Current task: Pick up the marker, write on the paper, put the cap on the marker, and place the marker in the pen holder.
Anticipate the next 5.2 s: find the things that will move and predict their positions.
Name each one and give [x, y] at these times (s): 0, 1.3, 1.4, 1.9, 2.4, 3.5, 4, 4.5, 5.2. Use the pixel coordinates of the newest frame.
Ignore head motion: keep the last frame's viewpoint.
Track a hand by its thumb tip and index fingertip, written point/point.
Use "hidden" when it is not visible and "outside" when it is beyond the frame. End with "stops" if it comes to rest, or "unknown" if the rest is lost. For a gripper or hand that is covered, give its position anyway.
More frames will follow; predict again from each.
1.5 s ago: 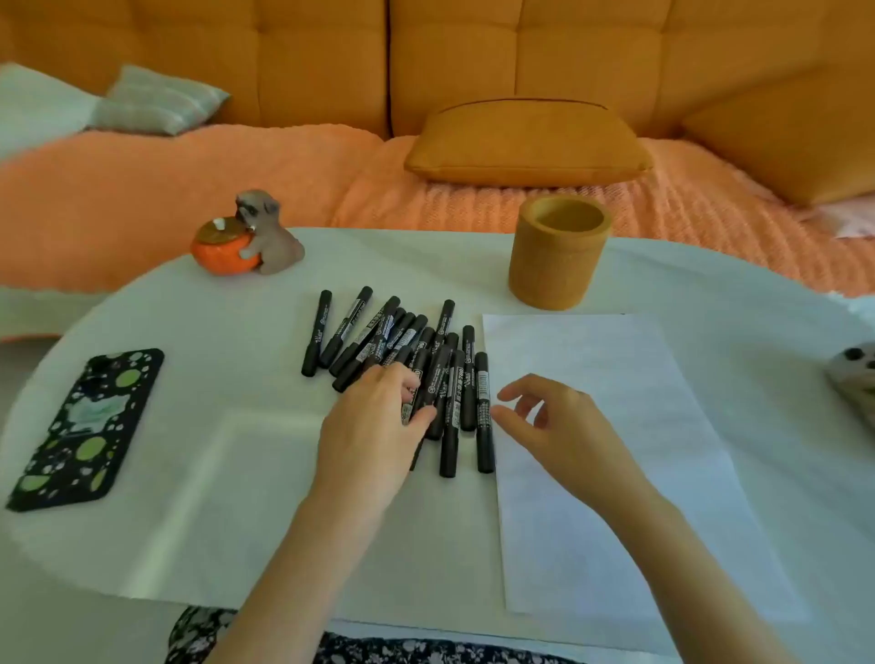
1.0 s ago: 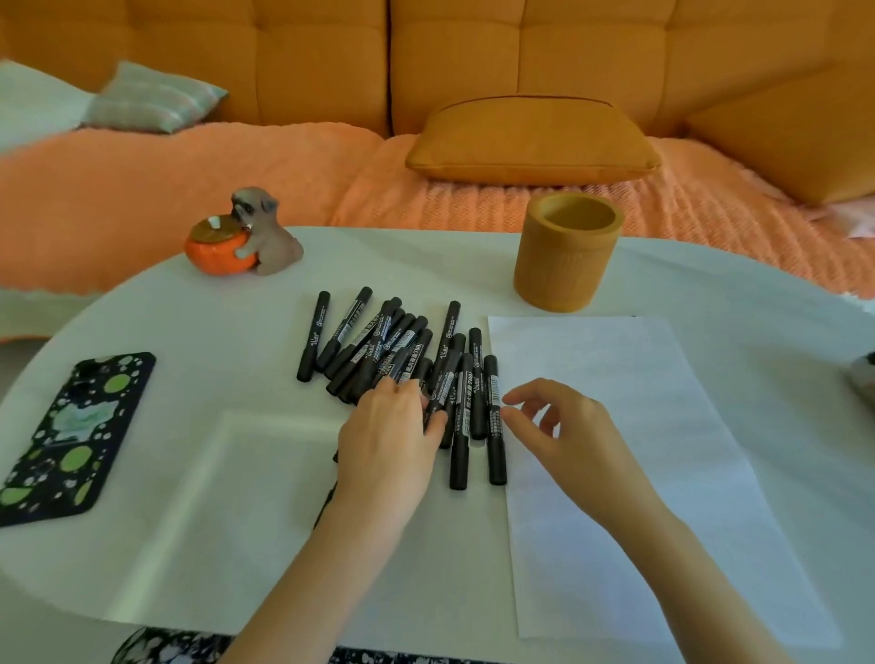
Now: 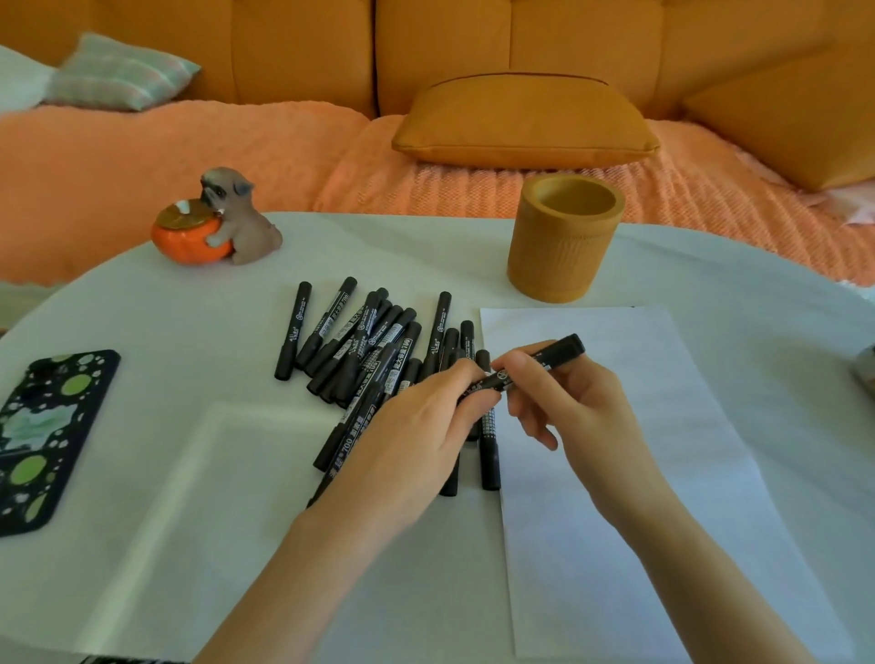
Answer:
black marker: [517, 371] [596, 308] [582, 295] [549, 287] stops
left hand: [498, 389]/[493, 401] [513, 409]/[525, 382] [517, 409]/[528, 387] [515, 407]/[509, 411] stops
right hand: [508, 355]/[495, 371] [572, 291]/[591, 305] [557, 281]/[561, 289] [517, 278]/[526, 301] [515, 281]/[524, 299] stops

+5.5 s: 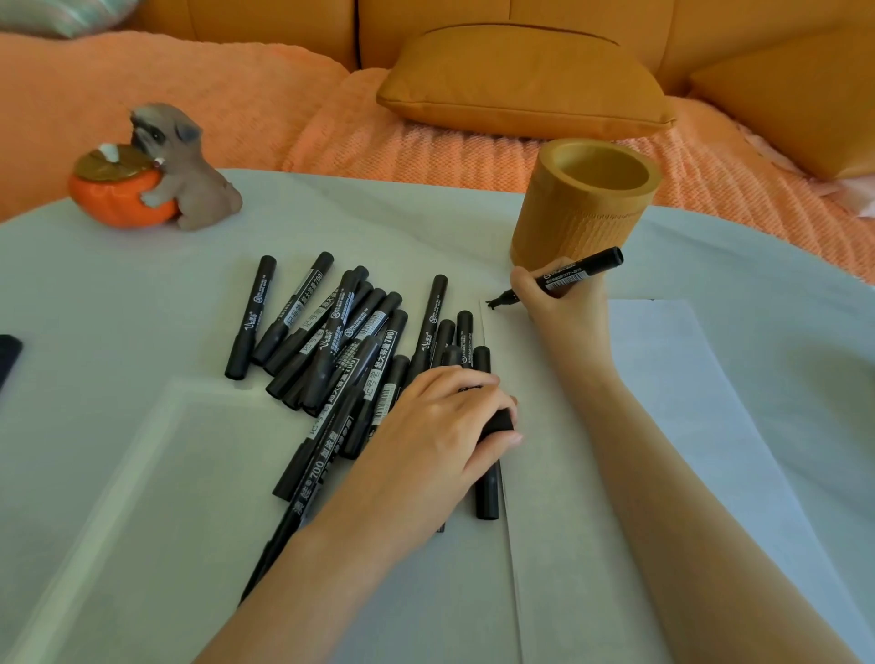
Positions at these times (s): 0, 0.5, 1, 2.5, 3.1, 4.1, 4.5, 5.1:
black marker: [555, 279] [560, 280] [557, 280] [627, 319] [574, 353] [522, 333] [564, 291] [619, 102]
black marker cap: [498, 420] [498, 422] [497, 420] [488, 382] [493, 390] [459, 361] [530, 303] [655, 48]
left hand: [524, 429]/[513, 425] [523, 431]/[513, 424] [524, 430]/[511, 424] [532, 396]/[522, 355] [542, 399]/[509, 381] [504, 350]/[492, 352] [514, 332]/[507, 357] [501, 384]/[506, 369]
right hand: [520, 273]/[536, 291] [525, 277]/[532, 288] [522, 279]/[535, 286] [578, 286]/[618, 330] [556, 307]/[555, 365] [559, 308]/[566, 331] [568, 294]/[572, 279] [601, 112]/[604, 120]

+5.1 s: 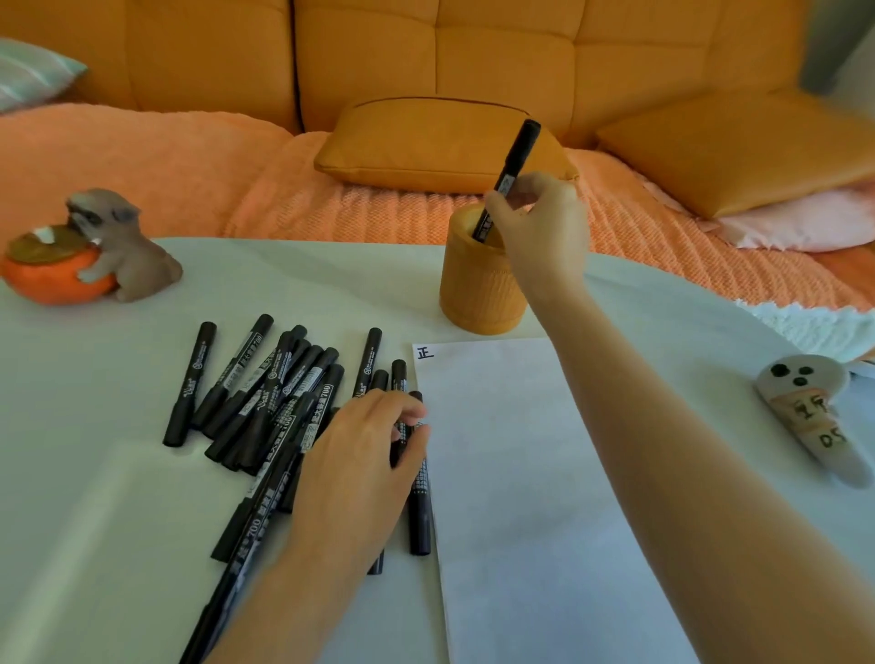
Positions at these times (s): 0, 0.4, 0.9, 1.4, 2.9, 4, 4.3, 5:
black marker: [506, 182] [498, 211] [506, 232] stops
black marker: [418, 476] [418, 476] [415, 471] [440, 436] [504, 363] [494, 325] stops
black marker cap: [524, 144] [497, 196] [511, 209] stops
black marker cap: [420, 527] [420, 527] [414, 529] [444, 498] [398, 435] [437, 461] stops
left hand: [426, 427]/[430, 413] [416, 423]/[423, 411] [397, 424]/[410, 407] [406, 413]/[415, 405] [449, 415]/[440, 408] [453, 464]/[471, 435] [456, 460]/[473, 428] [453, 462]/[467, 434]
right hand: [494, 188]/[499, 193] [490, 208]/[493, 217] [402, 447]/[428, 435] [428, 424]/[454, 450] [480, 341]/[488, 364] [463, 319]/[473, 350] [461, 320]/[470, 349] [467, 320]/[477, 356]

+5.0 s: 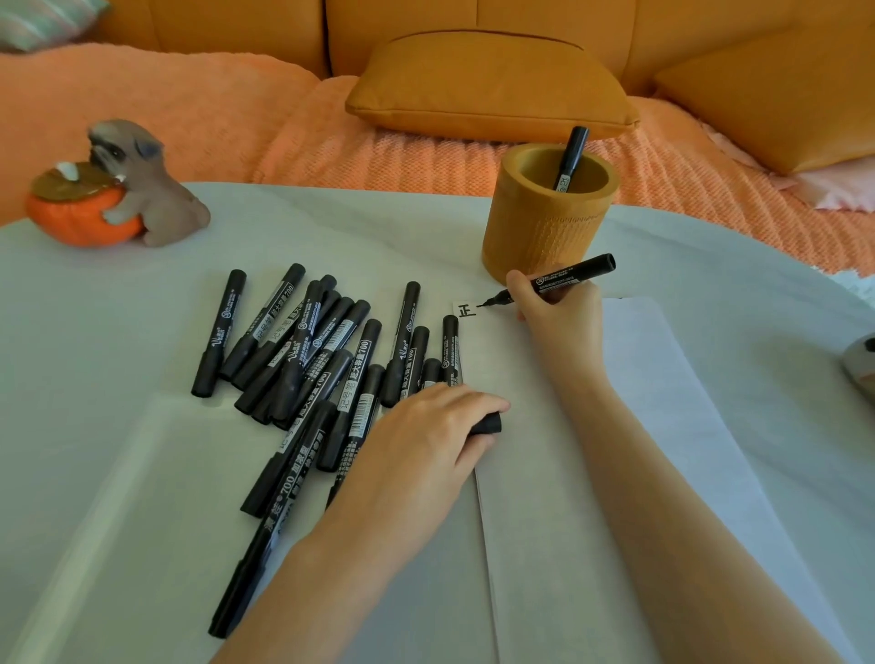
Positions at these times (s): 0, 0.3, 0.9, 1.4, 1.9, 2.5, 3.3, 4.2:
black marker: [547, 282] [545, 283] [549, 284] [550, 283] [544, 284] [547, 285] [551, 283] [578, 269]
right hand: [515, 276]/[524, 317] [511, 277]/[524, 318] [517, 286]/[537, 312] [518, 281]/[531, 308] [509, 280]/[521, 312] [513, 284]/[530, 315] [519, 284]/[550, 305] [542, 258]/[554, 278]

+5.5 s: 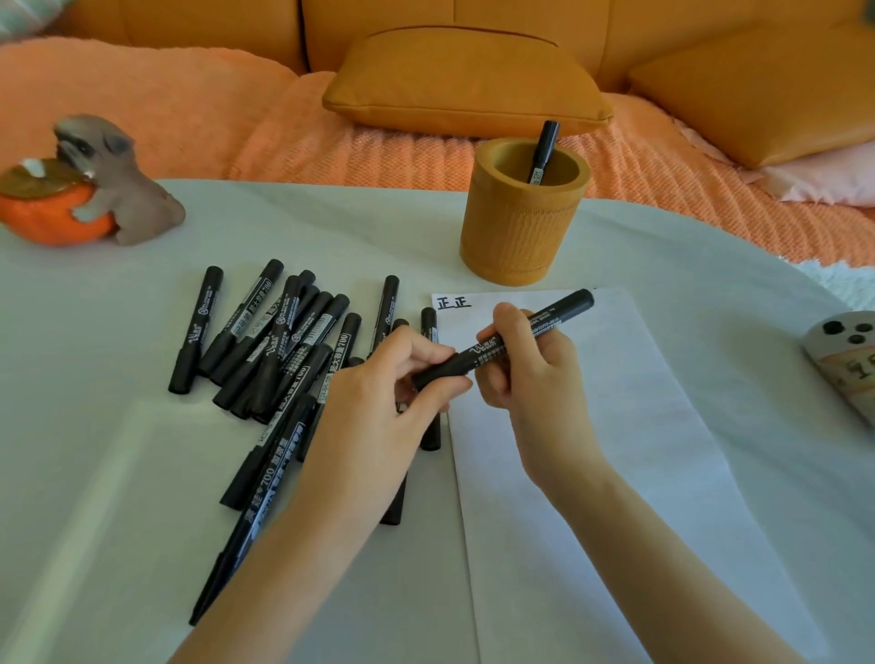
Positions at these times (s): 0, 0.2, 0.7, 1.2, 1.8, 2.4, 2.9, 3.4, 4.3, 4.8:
black marker: [505, 340] [498, 343] [467, 325] [471, 323] [593, 105] [533, 158] [526, 162] stops
black marker: [429, 370] [429, 370] [429, 370] [429, 370] [429, 370] [429, 370] [429, 370] [431, 378] [490, 313] [496, 310]
black marker cap: [437, 372] [431, 374] [410, 352] [440, 323] [638, 31] [541, 129] [531, 134] stops
black marker cap: [431, 433] [431, 433] [431, 433] [431, 433] [431, 433] [431, 433] [431, 433] [438, 437] [444, 356] [446, 359]
left hand: [470, 382]/[456, 365] [465, 383]/[454, 367] [442, 348]/[441, 338] [454, 325]/[448, 357] [455, 398]/[434, 367] [463, 394]/[437, 352] [440, 385]/[424, 362] [397, 380]/[406, 358] [465, 375]/[469, 351] [466, 357]/[478, 379]
right hand: [497, 311]/[493, 355] [491, 315]/[486, 360] [510, 280]/[493, 358] [469, 330]/[474, 313] [591, 94]/[634, 60] [543, 136]/[557, 86] [441, 326]/[462, 349] [411, 377]/[445, 389] [467, 305]/[469, 330] [471, 305]/[477, 335]

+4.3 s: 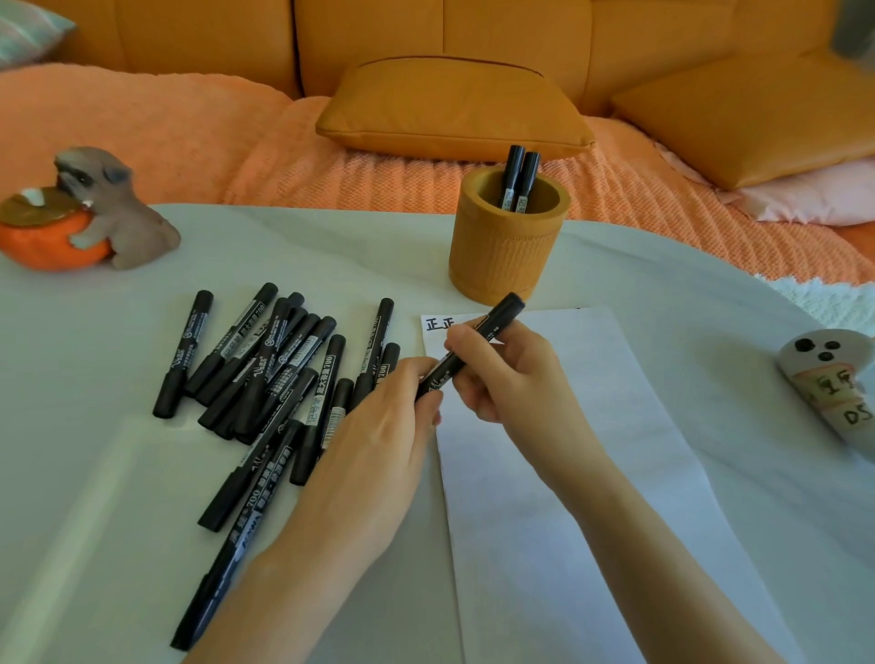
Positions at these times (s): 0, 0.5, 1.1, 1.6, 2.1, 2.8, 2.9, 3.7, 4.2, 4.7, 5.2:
black marker: [463, 350] [468, 349] [529, 315] [536, 287] [523, 295] stops
black marker cap: [427, 385] [428, 388] [414, 394] [445, 438] stops
left hand: [450, 399]/[455, 374] [451, 381]/[463, 401] [431, 391]/[451, 364] [476, 445]/[479, 415] [474, 441]/[482, 410] stops
right hand: [453, 330]/[455, 354] [456, 329]/[462, 358] [495, 299]/[514, 311] [501, 275]/[502, 299] [492, 286]/[498, 311] [485, 287]/[491, 314] [484, 287]/[491, 316] [491, 289]/[497, 318] [495, 297]/[504, 320] [494, 291]/[500, 317] [489, 289]/[496, 317]

